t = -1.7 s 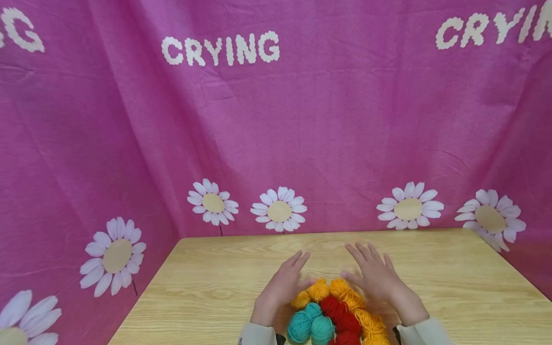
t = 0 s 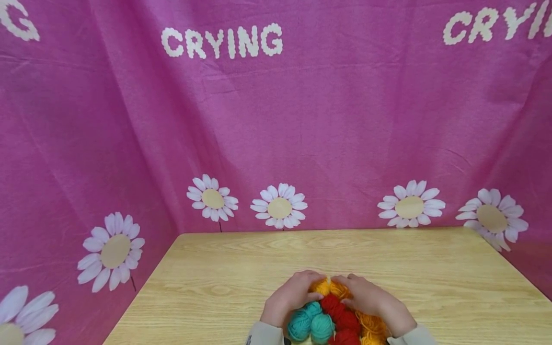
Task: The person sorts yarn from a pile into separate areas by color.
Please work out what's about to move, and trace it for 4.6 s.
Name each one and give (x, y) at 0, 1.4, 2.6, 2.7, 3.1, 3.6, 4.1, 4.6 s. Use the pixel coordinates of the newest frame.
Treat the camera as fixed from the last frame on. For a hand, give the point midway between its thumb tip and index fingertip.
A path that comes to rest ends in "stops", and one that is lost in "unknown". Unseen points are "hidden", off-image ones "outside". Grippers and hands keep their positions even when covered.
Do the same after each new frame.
orange yarn skein: (342, 290) (343, 291) (347, 286) (347, 286) (351, 284) (360, 278) (369, 276) (379, 273)
right hand: (336, 287) (340, 284) (338, 275) (338, 275) (344, 271) (351, 266) (360, 264) (371, 260)

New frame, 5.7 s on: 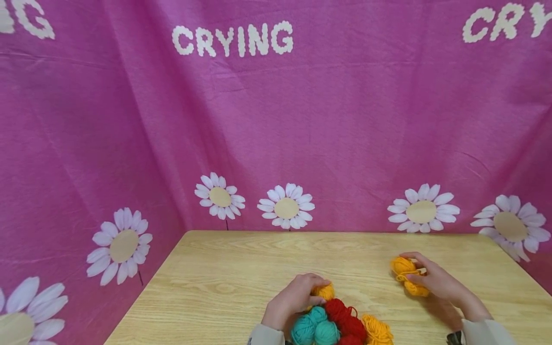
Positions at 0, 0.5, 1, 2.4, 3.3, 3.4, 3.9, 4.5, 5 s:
orange yarn skein: (409, 276) (419, 274) (425, 273) stops
small orange yarn ball: (324, 291) (324, 291) (324, 291) (324, 291) (326, 282) (327, 281) (333, 278) (335, 276) (339, 275)
left hand: (330, 287) (330, 287) (330, 287) (330, 288) (332, 277) (334, 276) (339, 272) (340, 269) (345, 266)
right hand: (400, 261) (410, 259) (416, 256) stops

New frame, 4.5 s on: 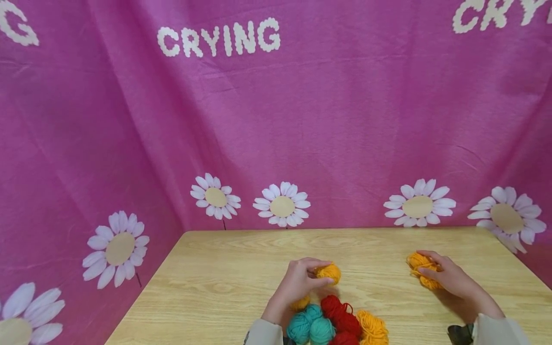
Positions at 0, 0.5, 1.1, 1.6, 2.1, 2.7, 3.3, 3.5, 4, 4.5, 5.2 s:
small orange yarn ball: (329, 274) (333, 272) (340, 269) (348, 264) (358, 261) (371, 257) (378, 258) (379, 259) (386, 265) (394, 270) (403, 275)
left hand: (334, 266) (339, 263) (345, 260) (353, 256) (363, 253) (376, 249) (382, 250) (383, 251) (390, 256) (398, 261) (401, 267)

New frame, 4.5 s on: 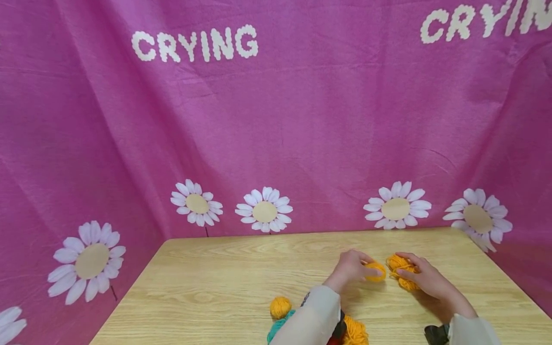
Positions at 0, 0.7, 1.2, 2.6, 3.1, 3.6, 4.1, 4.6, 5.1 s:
left hand: (377, 263) (380, 268) (378, 267) (370, 260) (371, 262) (366, 267) (356, 276) (342, 281) (329, 302)

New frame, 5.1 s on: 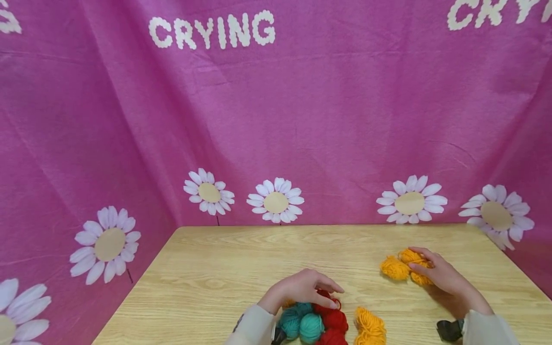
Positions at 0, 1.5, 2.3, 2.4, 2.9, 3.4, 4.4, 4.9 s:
red yarn skein: (329, 310) (328, 312) (330, 303) (329, 300) (326, 289) (319, 280) (305, 267) (299, 261)
left hand: (340, 294) (333, 308) (334, 295) (334, 293) (330, 281) (324, 273) (310, 259) (305, 252)

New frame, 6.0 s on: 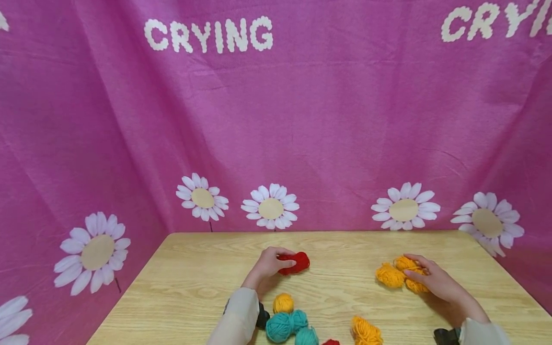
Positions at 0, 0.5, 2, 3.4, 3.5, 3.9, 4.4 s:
right hand: (400, 258) (401, 258) (400, 256) (379, 262) (378, 265) (372, 272) (365, 286)

